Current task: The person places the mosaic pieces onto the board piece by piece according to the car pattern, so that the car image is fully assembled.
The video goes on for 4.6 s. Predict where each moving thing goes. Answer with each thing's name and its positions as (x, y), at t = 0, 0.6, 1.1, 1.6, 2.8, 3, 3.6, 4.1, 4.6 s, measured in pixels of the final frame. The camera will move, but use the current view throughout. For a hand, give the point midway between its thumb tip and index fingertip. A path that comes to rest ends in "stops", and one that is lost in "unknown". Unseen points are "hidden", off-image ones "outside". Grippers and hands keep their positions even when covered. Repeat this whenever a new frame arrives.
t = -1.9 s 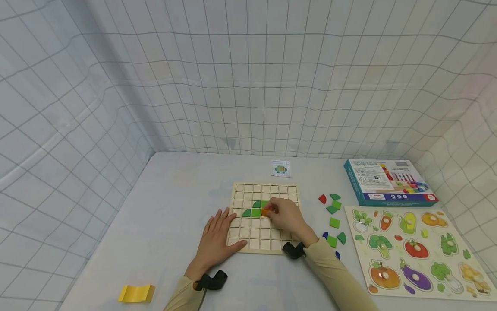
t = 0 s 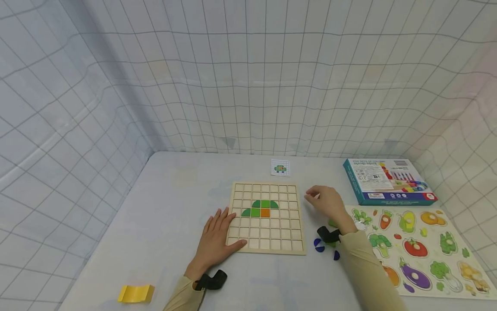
red quarter-circle tile: (322, 197) (323, 195) (319, 197) (316, 199) (305, 200) (297, 203) (278, 210) (274, 212) (274, 213)
right hand: (297, 196) (311, 197) (308, 199) (306, 202) (295, 203) (287, 205) (269, 211) stops

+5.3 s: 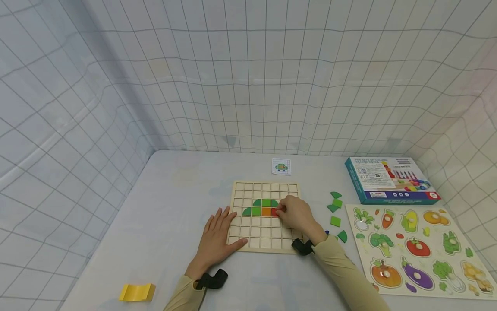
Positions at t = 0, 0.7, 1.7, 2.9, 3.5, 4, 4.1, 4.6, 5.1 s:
right hand: (269, 213) (269, 214) (289, 213) (324, 209) stops

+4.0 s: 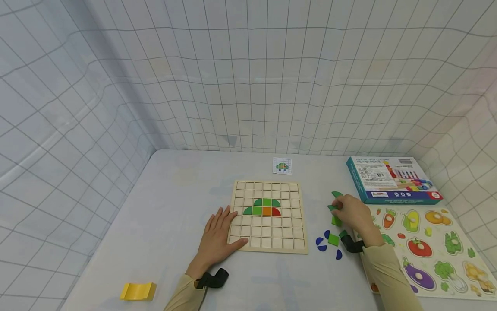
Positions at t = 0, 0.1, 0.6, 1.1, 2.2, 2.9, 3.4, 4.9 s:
dark green quarter-circle tile: (332, 207) (332, 207) (331, 207) (332, 208) (297, 210) (286, 211) stops
right hand: (325, 210) (325, 210) (323, 210) (323, 210) (289, 208) (277, 211) (278, 212) (305, 211)

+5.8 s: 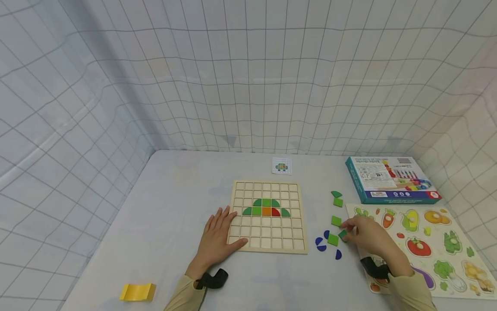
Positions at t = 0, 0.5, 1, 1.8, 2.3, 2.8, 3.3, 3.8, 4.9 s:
dark green quarter-circle tile: (342, 234) (341, 234) (342, 236) (342, 237) (344, 237) (344, 237) (342, 239) (335, 237) (269, 219)
right hand: (334, 234) (332, 234) (333, 238) (331, 240) (331, 240) (332, 240) (332, 241) (328, 238) (261, 221)

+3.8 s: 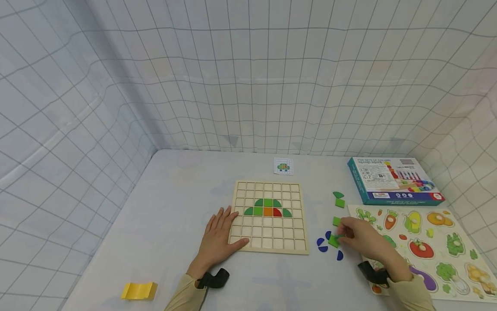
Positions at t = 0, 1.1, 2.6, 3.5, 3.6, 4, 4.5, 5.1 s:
dark green quarter-circle tile: (337, 238) (270, 219) (247, 219) stops
right hand: (330, 238) (263, 221) (241, 220) (267, 219) (277, 218) (315, 216) (329, 220) (328, 224)

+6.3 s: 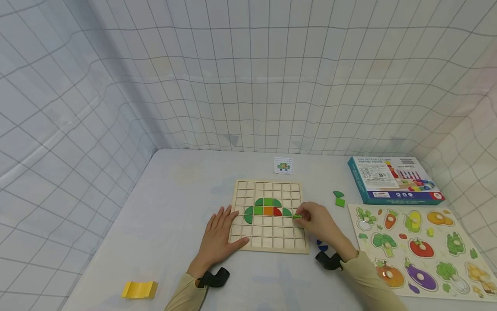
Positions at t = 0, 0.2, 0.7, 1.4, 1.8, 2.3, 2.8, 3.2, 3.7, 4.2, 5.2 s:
light green square tile: (297, 216) (282, 218) (261, 217) (257, 219) stops
light green square tile: (335, 240) (335, 240) (335, 240) (335, 240) (335, 240) (335, 240) (335, 240) (335, 240) (334, 239) (332, 233) (331, 229)
right hand: (288, 218) (274, 219) (253, 218) (250, 218) (250, 217) (252, 219) (281, 219) (315, 225) (324, 240) (324, 235) (320, 230)

